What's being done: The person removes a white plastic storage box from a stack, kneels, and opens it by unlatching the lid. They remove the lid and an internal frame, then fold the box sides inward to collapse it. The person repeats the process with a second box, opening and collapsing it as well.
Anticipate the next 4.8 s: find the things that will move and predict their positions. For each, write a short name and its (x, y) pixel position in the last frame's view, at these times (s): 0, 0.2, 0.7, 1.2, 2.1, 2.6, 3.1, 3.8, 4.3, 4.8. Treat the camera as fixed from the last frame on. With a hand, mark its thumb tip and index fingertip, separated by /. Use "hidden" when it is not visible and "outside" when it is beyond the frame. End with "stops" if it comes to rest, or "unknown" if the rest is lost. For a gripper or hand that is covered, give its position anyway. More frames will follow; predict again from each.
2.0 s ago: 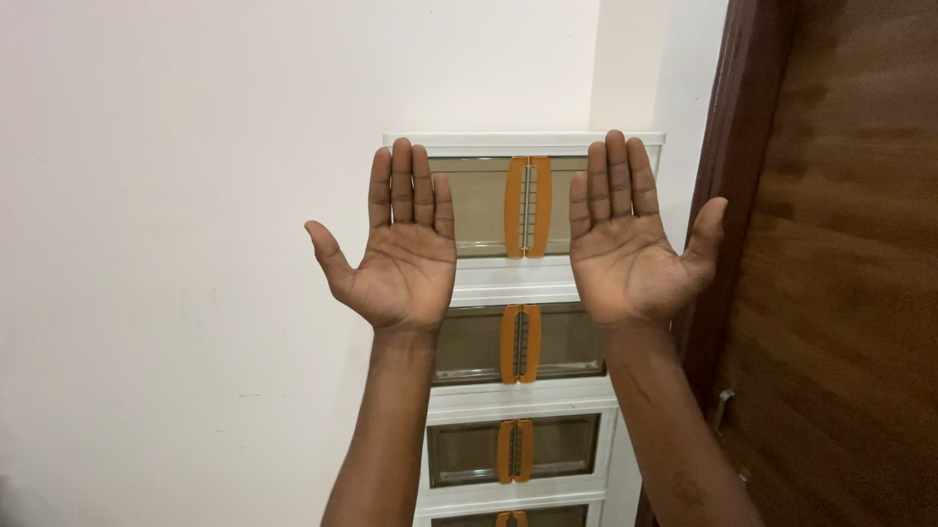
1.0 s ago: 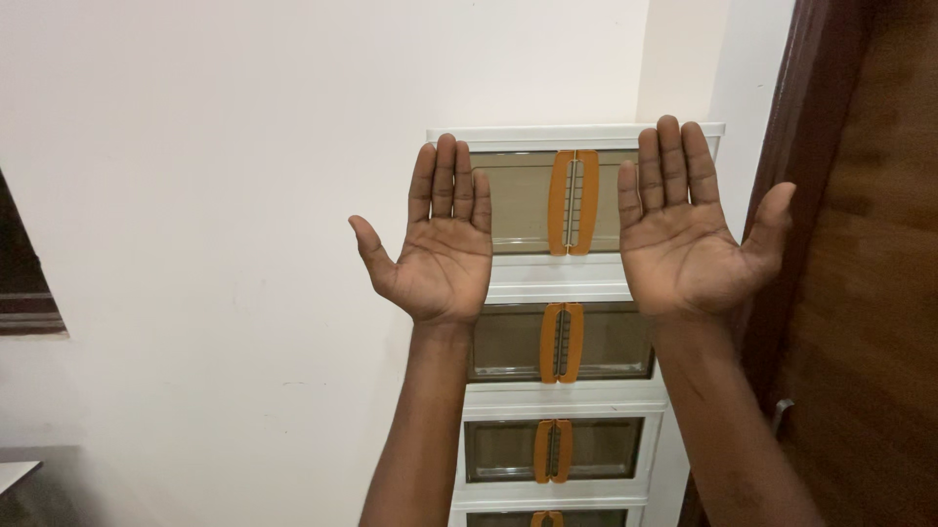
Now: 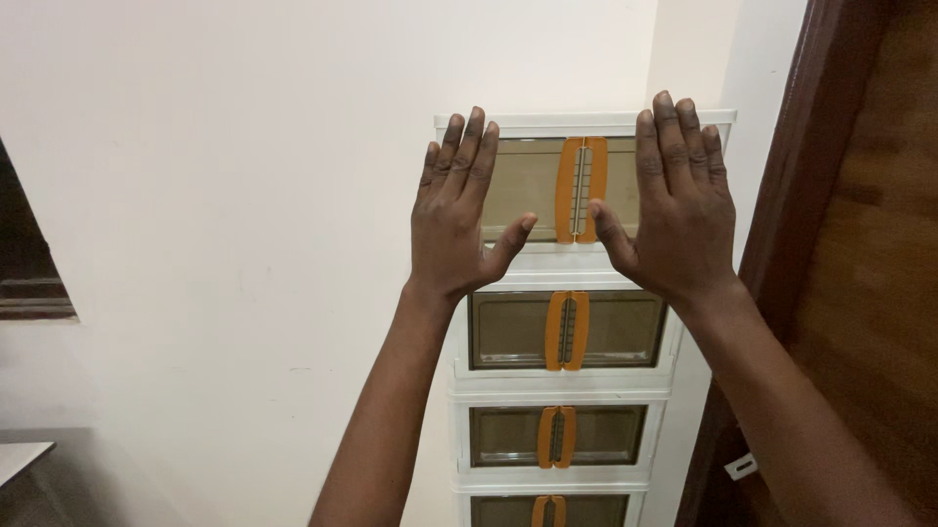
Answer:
left hand: (534, 209)/(490, 128) (531, 220)/(482, 138) (532, 225)/(480, 145) (428, 213)/(442, 172) (438, 285)/(455, 262) (439, 315)/(459, 292) (445, 351)/(463, 332) (447, 366)/(462, 345) (435, 302)/(451, 286) (438, 266)/(441, 252)
right hand: (596, 204)/(652, 121) (605, 203)/(665, 121) (612, 212)/(676, 129) (677, 214)/(667, 169) (677, 280)/(660, 264) (696, 308)/(669, 295) (702, 345)/(675, 336) (712, 347)/(684, 341) (706, 291)/(682, 289) (709, 247)/(695, 248)

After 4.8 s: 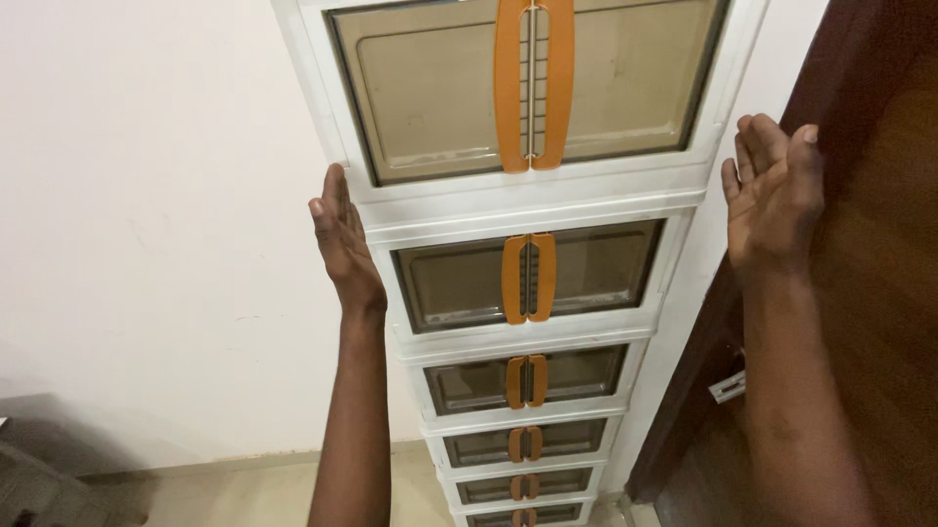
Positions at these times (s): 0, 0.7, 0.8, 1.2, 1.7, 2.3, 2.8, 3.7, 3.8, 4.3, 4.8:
white plastic storage box with orange handles: (532, 85) (546, 84) (556, 82) (553, 74) (541, 47) (414, 83) (216, 230) (4, 470) outside outside outside
left hand: (314, 208)/(333, 168) (368, 120)/(328, 105) (375, 120)/(343, 105) (368, 112)/(343, 102) (329, 90)/(295, 73) (85, 154)/(9, 107) outside outside outside unknown
right hand: (810, 132)/(762, 124) (706, 90)/(713, 70) (717, 88)/(714, 71) (715, 73)/(726, 70) (694, 49)/(700, 13) (557, 63)/(536, 34) (397, 151)/(363, 134) (288, 286)/(283, 297) (275, 306)/(283, 318) (218, 376)/(209, 372) (128, 466)/(97, 465)

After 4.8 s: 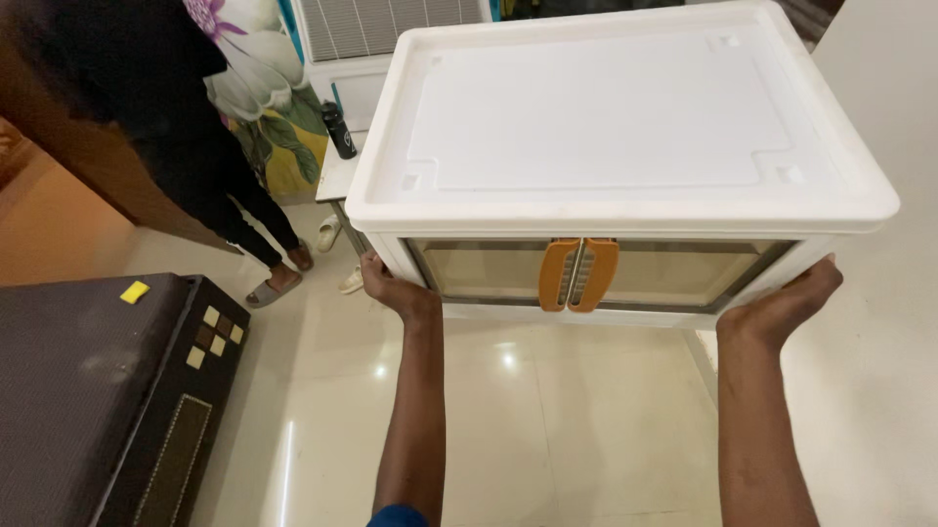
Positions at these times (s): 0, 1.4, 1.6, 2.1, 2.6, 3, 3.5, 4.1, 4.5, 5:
white plastic storage box with orange handles: (580, 263) (515, 327) (519, 341) (520, 365) (518, 372) (510, 375) (516, 375) (517, 392) stops
white rectangular plastic lid: (601, 117) (509, 281) (514, 297) (516, 324) (514, 333) (504, 340) (512, 341) (512, 356) stops
left hand: (372, 259)/(385, 255) (441, 331)/(446, 329) (451, 339)/(456, 336) (458, 357)/(462, 356) (458, 362)/(463, 362) (457, 365)/(461, 362) (479, 348)/(462, 348) (493, 356)/(471, 357) (507, 354)/(511, 360) (515, 370)/(516, 359)
right hand: (821, 258)/(805, 229) (637, 329)/(635, 313) (635, 343)/(631, 332) (622, 366)/(618, 365) (616, 373)/(613, 370) (605, 372)/(606, 363) (600, 365)/(623, 363) (586, 363)/(612, 355) (563, 363)/(577, 347) (560, 371)/(570, 355)

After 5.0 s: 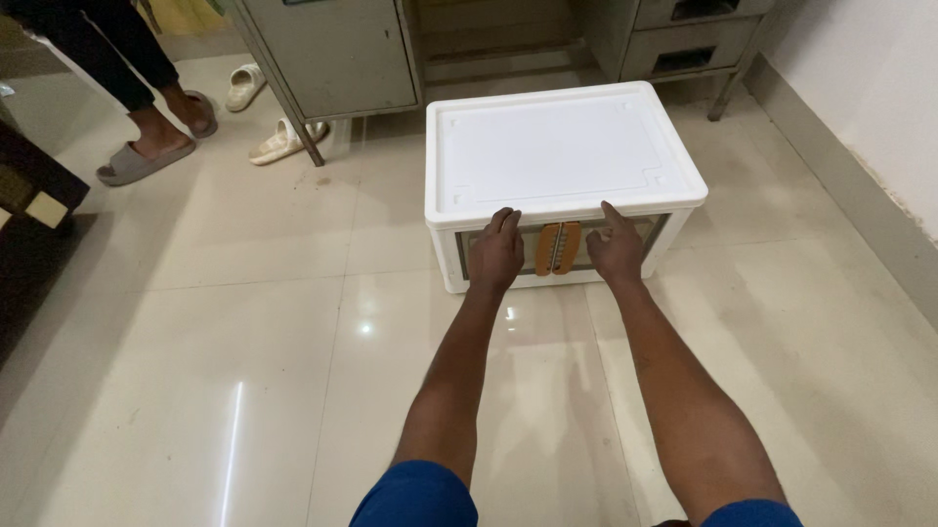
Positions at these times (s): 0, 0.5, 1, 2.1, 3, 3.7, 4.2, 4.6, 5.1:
left hand: (517, 231)/(517, 212) (506, 234)/(501, 204) (501, 251)/(501, 206) (502, 248)/(506, 211) (502, 239)/(508, 223) (515, 245)/(511, 229) (523, 237)/(523, 223) (552, 252)/(546, 227) (566, 249)/(560, 222)
right hand: (590, 233)/(605, 204) (552, 253)/(602, 198) (555, 254)/(603, 195) (581, 267)/(602, 211) (580, 261)/(584, 220) (592, 239)/(586, 221) (600, 242)/(581, 215) (579, 243)/(583, 225) (589, 260)/(587, 224)

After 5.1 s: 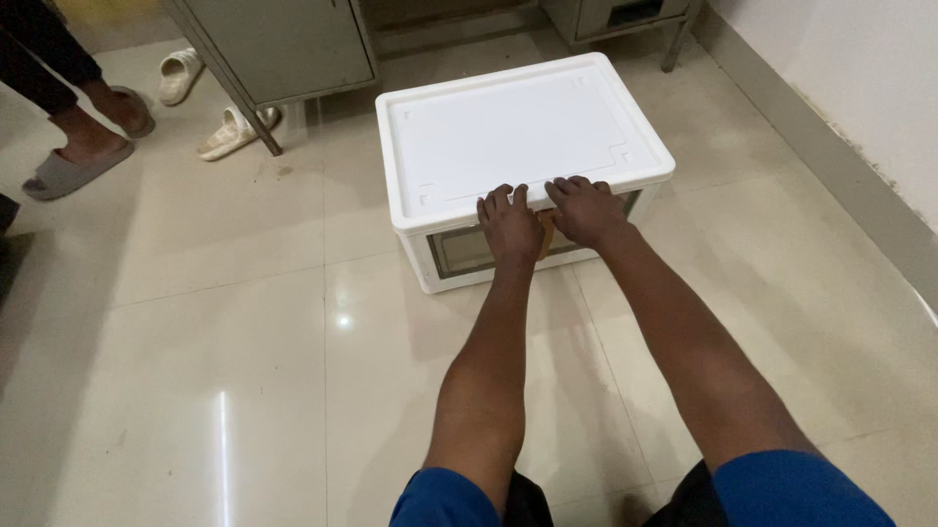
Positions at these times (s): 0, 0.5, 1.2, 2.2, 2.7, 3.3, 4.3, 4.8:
white rectangular plastic lid: (514, 139) (514, 139) (518, 137) (516, 136) (509, 135) (531, 122) (538, 132) (530, 140)
left hand: (531, 212)/(522, 185) (529, 215)/(523, 192) (517, 209)/(513, 188) (481, 185)/(480, 195) (480, 183)/(477, 195) (497, 169)/(493, 177) (484, 180)/(458, 180) (488, 176)/(450, 173)
right hand: (555, 220)/(549, 185) (548, 210)/(548, 192) (548, 203)/(541, 190) (541, 192)/(539, 170) (536, 191)/(568, 208) (617, 150)/(617, 153) (600, 159)/(607, 158) (602, 157)/(618, 158)

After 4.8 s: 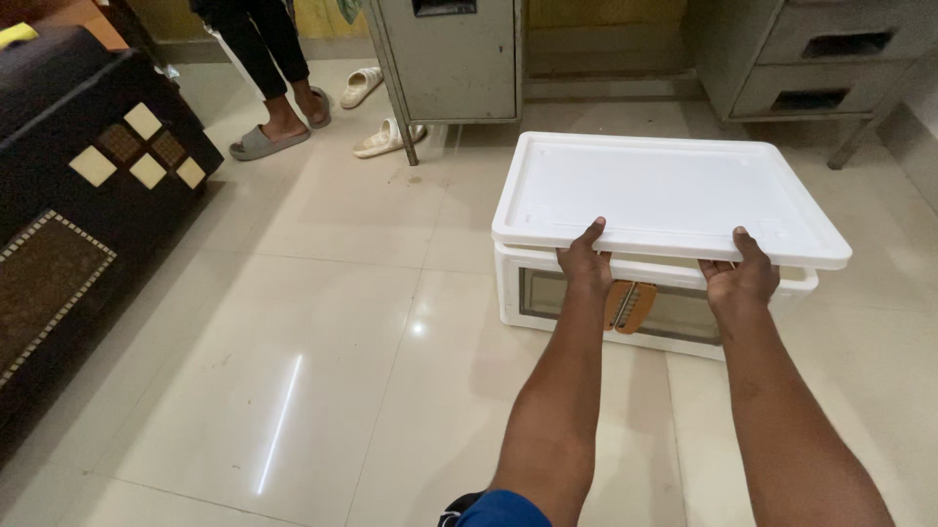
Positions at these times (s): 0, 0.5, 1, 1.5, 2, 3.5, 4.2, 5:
white rectangular plastic lid: (660, 192) (656, 191) (654, 187) (652, 186) (656, 185) (669, 193) (687, 202) (677, 177)
left hand: (605, 224)/(568, 214) (604, 225)/(575, 220) (600, 226)/(574, 222) (598, 224)/(581, 217) (602, 225)/(576, 222) (593, 220)/(585, 221) (625, 236)/(604, 229) (603, 231)/(594, 228)
right hand: (735, 233)/(754, 238) (729, 233)/(742, 234) (724, 231)/(739, 225) (722, 231)/(741, 222) (727, 230)/(741, 225) (828, 249)/(829, 250) (834, 264)/(849, 251) (818, 246)/(845, 225)

